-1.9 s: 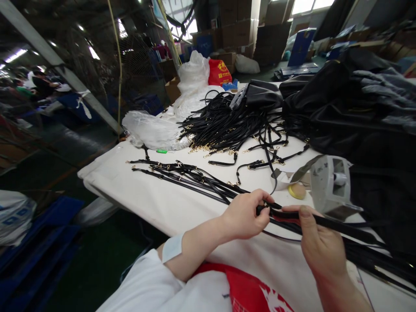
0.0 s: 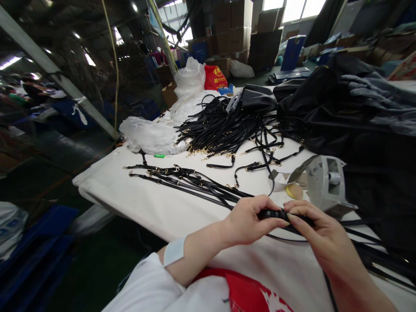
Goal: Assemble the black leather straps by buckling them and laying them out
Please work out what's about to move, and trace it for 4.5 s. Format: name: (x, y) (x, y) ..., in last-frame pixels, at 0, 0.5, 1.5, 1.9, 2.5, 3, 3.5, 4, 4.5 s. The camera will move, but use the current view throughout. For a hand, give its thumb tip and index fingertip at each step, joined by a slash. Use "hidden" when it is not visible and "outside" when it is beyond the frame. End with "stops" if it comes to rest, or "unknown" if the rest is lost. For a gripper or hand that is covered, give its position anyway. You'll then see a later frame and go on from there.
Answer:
black leather strap with gold buckle and clasp: (282, 215) (281, 217) (268, 219) (256, 240) (261, 245) (257, 248) (258, 234) (252, 234) (273, 219)
left hand: (289, 227)/(279, 216) (288, 229)/(277, 217) (272, 227)/(265, 220) (250, 245)/(251, 229) (258, 244)/(244, 252) (232, 239)/(210, 245) (247, 241)/(248, 229) (239, 225)/(243, 222) (254, 231)/(257, 223)
right hand: (290, 217)/(288, 219) (287, 217)/(286, 220) (273, 220)/(270, 222) (254, 242)/(251, 233) (257, 246)/(253, 244) (265, 252)/(266, 244) (262, 241)/(261, 230) (262, 242)/(256, 221) (286, 230)/(284, 223)

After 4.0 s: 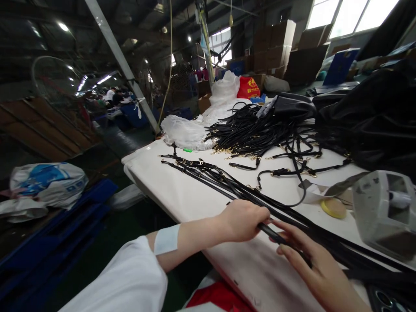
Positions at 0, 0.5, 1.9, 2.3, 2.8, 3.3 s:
black leather strap with gold buckle and clasp: (273, 234) (301, 226) (290, 229) (286, 232) (281, 228) (289, 189)
left hand: (259, 222)/(263, 220) (275, 234)/(280, 227) (287, 238)/(288, 228) (294, 246)/(294, 239) (284, 235)/(284, 229) (223, 150)/(216, 152)
right hand: (285, 242)/(279, 222) (320, 239)/(316, 234) (294, 230)/(300, 250) (287, 230)/(294, 249) (286, 228)/(292, 245) outside

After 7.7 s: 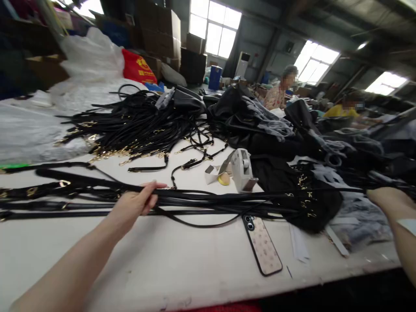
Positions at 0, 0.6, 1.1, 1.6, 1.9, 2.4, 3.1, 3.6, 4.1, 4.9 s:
long black leather strap: (228, 193) (232, 196) (211, 208) (222, 210) (219, 205) (219, 206) (212, 211) (216, 208) (219, 215) (228, 209)
short black buckle strap: (174, 172) (174, 172) (174, 172) (174, 172) (171, 175) (173, 189) (190, 182) (202, 196) (210, 208) (206, 207)
left hand: (159, 180)/(165, 188) (148, 190)/(154, 197) (221, 209)/(224, 216) (217, 240)/(215, 237) (178, 185)/(174, 179) (165, 209)/(160, 209) (193, 184)/(193, 183) (206, 182)/(210, 201) (221, 211)/(219, 215) (209, 209)/(209, 215)

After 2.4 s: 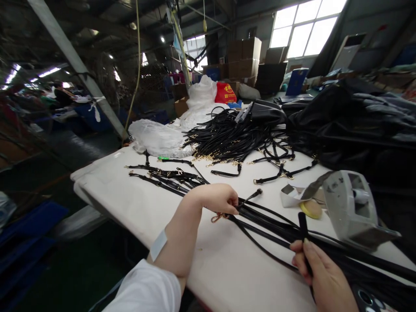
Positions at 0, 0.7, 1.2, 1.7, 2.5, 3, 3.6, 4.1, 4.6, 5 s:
long black leather strap: (306, 243) (293, 244) (300, 243) (308, 257) (327, 256) (325, 257) (335, 255) stops
short black buckle strap: (248, 198) (263, 196) (285, 219) (294, 240) (288, 235) (291, 239) (288, 233) stops
left hand: (240, 216)/(235, 214) (267, 200)/(267, 198) (293, 205)/(296, 231) (315, 254)/(307, 255) (293, 241)/(291, 249) (300, 244)/(295, 248) (295, 238)/(291, 241) (296, 238)/(292, 241) stops
right hand: (305, 243)/(292, 249) (296, 243)/(283, 248) (304, 244)/(291, 249) (315, 244)/(296, 235) (362, 267)/(349, 263) (341, 258)/(318, 251) (369, 266)/(336, 249) (358, 263)/(328, 250) (362, 266)/(331, 250) (359, 263)/(331, 251)

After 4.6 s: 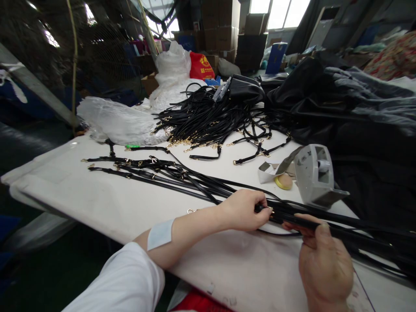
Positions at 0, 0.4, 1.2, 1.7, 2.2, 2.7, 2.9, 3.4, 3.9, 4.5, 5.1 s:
long black leather strap: (299, 221) (298, 220) (288, 222) (286, 225) (286, 225) (286, 224) (290, 225) (290, 219) (292, 217) (292, 218) (293, 221)
short black buckle strap: (262, 208) (262, 208) (264, 213) (264, 216) (264, 217) (264, 217) (264, 215) (263, 211) (262, 208) (262, 211) (264, 211)
left hand: (270, 212)/(265, 214) (271, 213)/(264, 214) (274, 219)/(267, 218) (274, 223)/(267, 220) (273, 223)/(266, 220) (272, 224)/(267, 221) (274, 223)/(268, 221) (269, 216)/(267, 217) (267, 213)/(265, 214) (269, 216)/(265, 215) (270, 217)/(265, 215)
right hand: (321, 226)/(297, 216) (318, 224)/(298, 217) (281, 223)/(272, 224) (277, 222)/(275, 220) (277, 223)/(274, 221) (276, 223)/(274, 220) (282, 222)/(275, 221) (299, 220)/(286, 220) (308, 221)/(291, 215) (306, 221)/(290, 215) (307, 225)/(290, 218)

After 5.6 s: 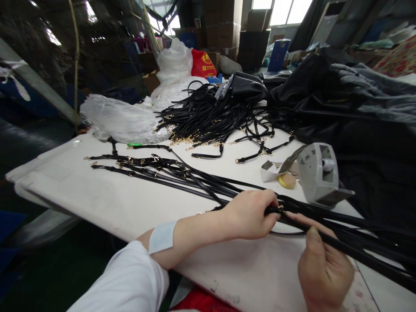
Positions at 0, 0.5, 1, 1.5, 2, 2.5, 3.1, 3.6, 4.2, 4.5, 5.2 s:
long black leather strap: (298, 224) (302, 229) (292, 224) (292, 229) (292, 222) (294, 221) (293, 227) (292, 233) (268, 205) (258, 201) (221, 190)
short black buckle strap: (272, 210) (273, 217) (279, 222) (279, 227) (277, 219) (273, 213) (268, 212) (273, 220) (297, 229) (286, 223) (278, 207)
left hand: (277, 219)/(275, 212) (286, 230)/(280, 220) (299, 240)/(290, 224) (301, 249)/(289, 230) (300, 239)/(287, 221) (297, 235)/(288, 219) (293, 233)/(282, 207) (294, 231)/(267, 226) (260, 183)/(240, 190) (239, 170)/(225, 178) (161, 122)/(159, 125)
right hand: (309, 232)/(300, 216) (349, 234)/(313, 224) (296, 222)/(288, 227) (296, 224)/(287, 228) (295, 220)/(293, 220) (300, 223)/(297, 223) (279, 231)/(285, 209) (279, 230)/(280, 224) (285, 225)/(288, 221) (271, 225)/(276, 217) (270, 209)/(273, 204)

